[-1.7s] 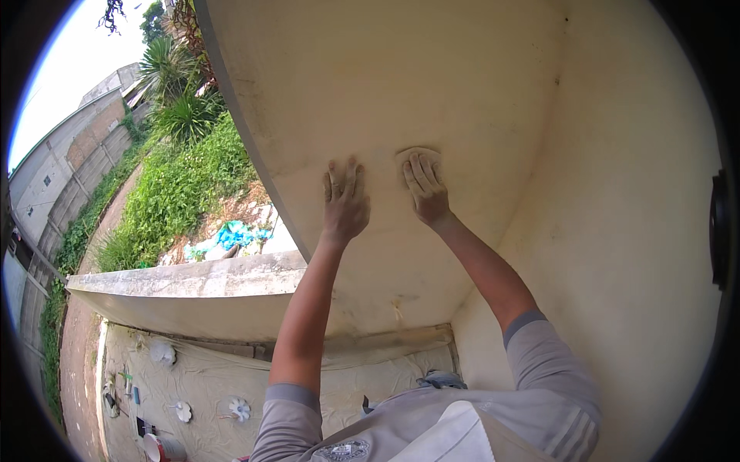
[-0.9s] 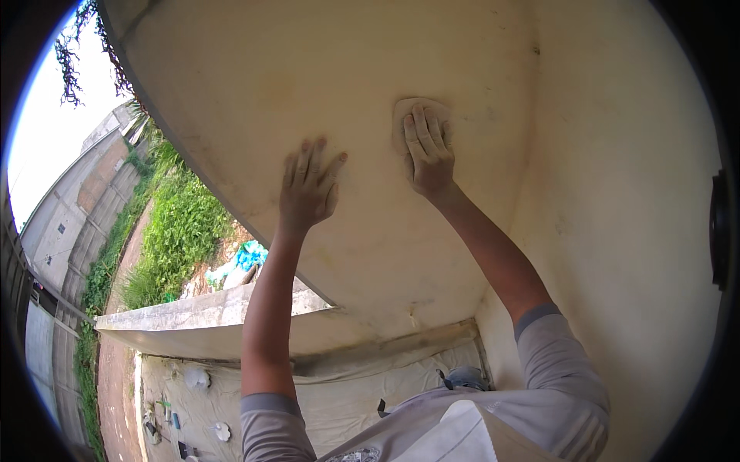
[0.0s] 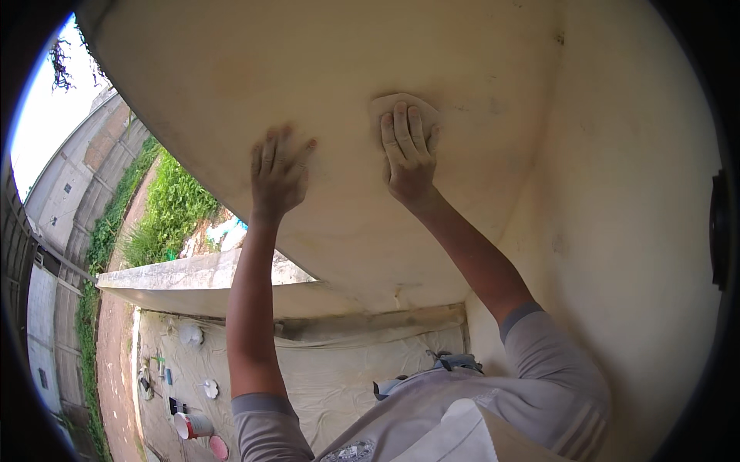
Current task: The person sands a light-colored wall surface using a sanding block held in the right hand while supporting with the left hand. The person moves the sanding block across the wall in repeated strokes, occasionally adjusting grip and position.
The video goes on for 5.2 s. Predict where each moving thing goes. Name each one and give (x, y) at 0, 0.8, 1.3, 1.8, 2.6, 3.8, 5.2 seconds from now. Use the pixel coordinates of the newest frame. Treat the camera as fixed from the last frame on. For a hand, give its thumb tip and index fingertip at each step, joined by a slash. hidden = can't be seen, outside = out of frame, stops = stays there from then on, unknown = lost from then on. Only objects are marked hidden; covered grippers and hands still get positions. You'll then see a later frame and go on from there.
folded sandpaper sheet: (405, 118) (407, 133) (373, 128) (332, 133) (334, 138) (343, 178) (276, 157)
left hand: (304, 168)/(309, 143) (305, 185)/(298, 161) (304, 216)/(298, 193) (302, 221)/(300, 197) (302, 223)/(303, 197) (313, 237)/(316, 213) (336, 282)/(320, 266)
right hand: (390, 146)/(382, 115) (393, 160)/(389, 131) (352, 154)/(355, 123) (323, 161)/(320, 131) (323, 157)/(323, 128) (344, 197)/(330, 177) (301, 159)/(275, 171)

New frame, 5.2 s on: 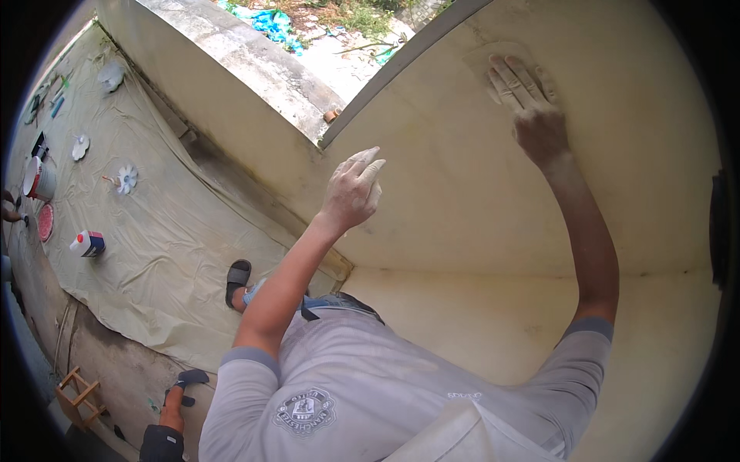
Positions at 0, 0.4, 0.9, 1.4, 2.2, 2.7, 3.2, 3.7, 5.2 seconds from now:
folded sandpaper sheet: (511, 72) (494, 114) (536, 135) (562, 110) (502, 149) (518, 203) (560, 198) (556, 156) (376, 276)
left hand: (373, 183)/(380, 155) (412, 183)/(406, 158) (447, 129)/(447, 119) (507, 60)/(549, 55) (498, 59)/(546, 62) (499, 51)/(536, 59) (494, 46)/(533, 51) (498, 47)/(529, 42) (475, 81)/(443, 31)
right hand: (518, 101)/(492, 70) (502, 137)/(482, 114) (536, 162)/(527, 134) (541, 135)/(548, 106) (482, 161)/(499, 143) (499, 201)/(522, 198) (534, 186)/(559, 184) (534, 153)/(555, 141) (380, 277)/(376, 276)

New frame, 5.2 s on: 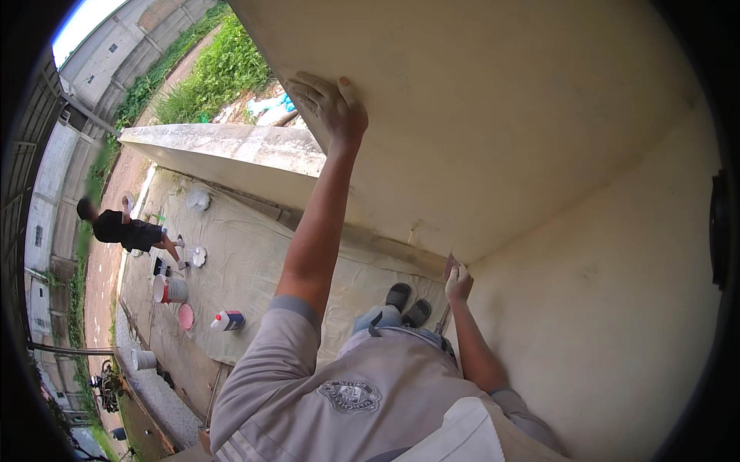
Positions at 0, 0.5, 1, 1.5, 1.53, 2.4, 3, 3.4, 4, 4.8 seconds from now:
folded sandpaper sheet: (451, 267) (453, 267) (465, 192) (393, 61) (397, 50) (374, 36) (483, 46) (611, 105) (508, 168) (458, 256)
left hand: (344, 78)/(297, 72) (345, 112)/(318, 99) (347, 226)/(350, 225) (302, 226)/(307, 221) (301, 224)/(305, 220) (310, 159)/(311, 146) (362, 113)/(370, 96) (396, 67)/(399, 34) (446, 87)/(458, 57) (488, 121)/(496, 87)
right hand: (454, 267)/(453, 267) (465, 263)/(460, 257) (466, 198)/(471, 184) (386, 81)/(384, 52) (387, 71)/(387, 41) (378, 72)/(361, 48) (460, 82)/(457, 47) (586, 109)/(608, 87) (493, 180)/(499, 157) (462, 257)/(458, 258)

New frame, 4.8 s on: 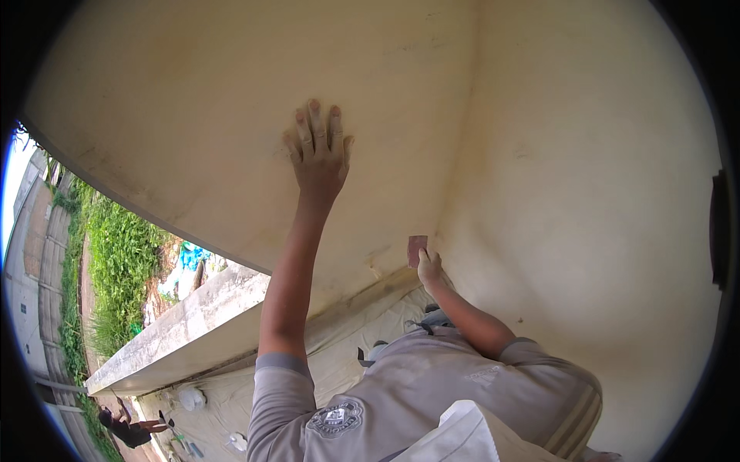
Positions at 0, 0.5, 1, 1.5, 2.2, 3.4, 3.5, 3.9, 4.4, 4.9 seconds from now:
folded sandpaper sheet: (417, 251) (438, 237) (447, 70) (426, 30) (364, 21) (271, 92) (270, 54) (197, 134) (147, 142) (119, 120)
left hand: (348, 137)/(333, 108) (428, 102)/(448, 83) (357, 83)/(366, 52) (335, 72)/(336, 38) (268, 84)/(261, 45) (203, 172)/(186, 147) (202, 172)/(184, 148) (211, 188)/(184, 178) stops
right hand: (420, 247)/(418, 251) (443, 234)/(435, 233) (438, 84)/(441, 58) (397, 59)/(400, 28) (367, 38)/(365, 3) (282, 79)/(261, 54) (281, 68)/(261, 41) (217, 117)/(187, 121) (155, 125)/(129, 142) (139, 106)/(113, 133)

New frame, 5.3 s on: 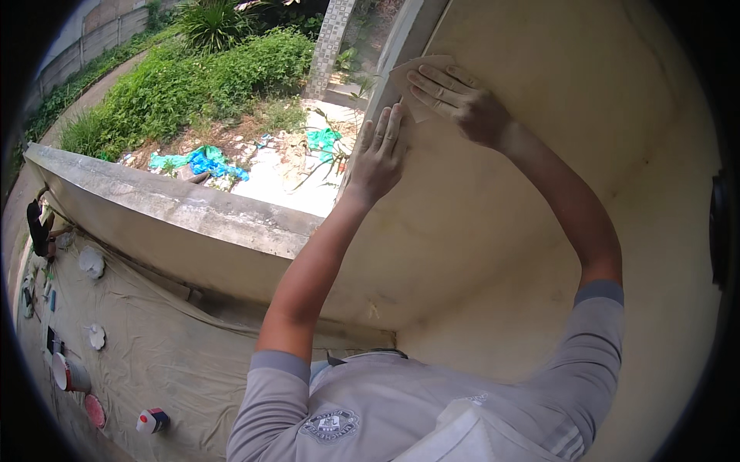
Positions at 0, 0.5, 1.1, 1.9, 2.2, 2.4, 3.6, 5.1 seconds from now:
folded sandpaper sheet: (425, 87) (433, 47) (456, 44) (501, 129) (541, 178) (540, 191) (511, 93) (465, 176)
left hand: (404, 149)/(401, 121) (397, 158)/(402, 134) (392, 155)/(399, 132) (446, 110)/(452, 69) (487, 154)/(513, 128) (453, 125)/(477, 94) (428, 155)/(451, 129) (464, 108)/(470, 69)
right hand: (480, 43)/(466, 17) (470, 44)/(446, 20) (478, 58)/(451, 38) (526, 142)/(512, 119) (530, 194)/(541, 175) (527, 204)/(540, 188) (522, 114)/(518, 92) (470, 204)/(463, 184)

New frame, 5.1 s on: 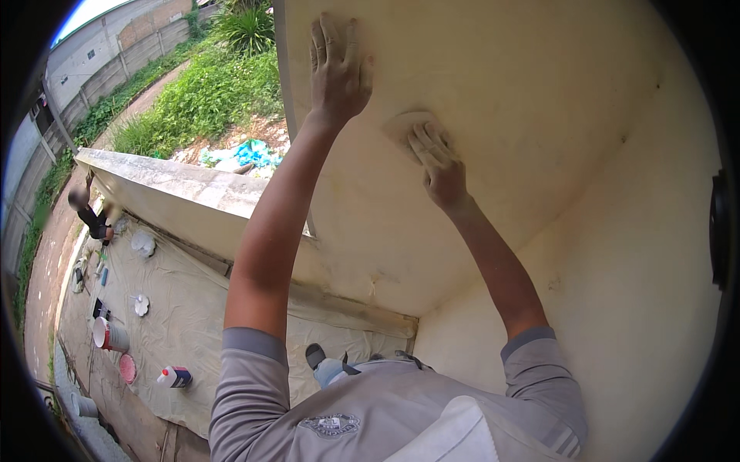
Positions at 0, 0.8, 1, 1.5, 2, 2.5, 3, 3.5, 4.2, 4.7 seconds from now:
folded sandpaper sheet: (415, 133) (463, 251) (512, 165) (508, 140) (512, 142) (539, 129) (543, 94) (493, 70) (471, 53) (519, 57)
left hand: (370, 59)/(355, 21) (411, 121)/(411, 86) (354, 127)/(340, 105) (316, 244)/(318, 245) (344, 231)/(347, 228) (379, 186)/(382, 180) (383, 94)/(373, 58) (392, 81)/(397, 49) (376, 83)/(373, 53) (364, 79)/(350, 42)
right hand: (430, 163)/(411, 141) (464, 259)/(467, 247) (495, 168)/(509, 146) (468, 146)/(488, 129) (472, 152)/(490, 133) (508, 140)/(525, 121) (511, 109)/(527, 88) (463, 92)/(477, 67) (445, 67)/(459, 41) (485, 75)/(499, 47)

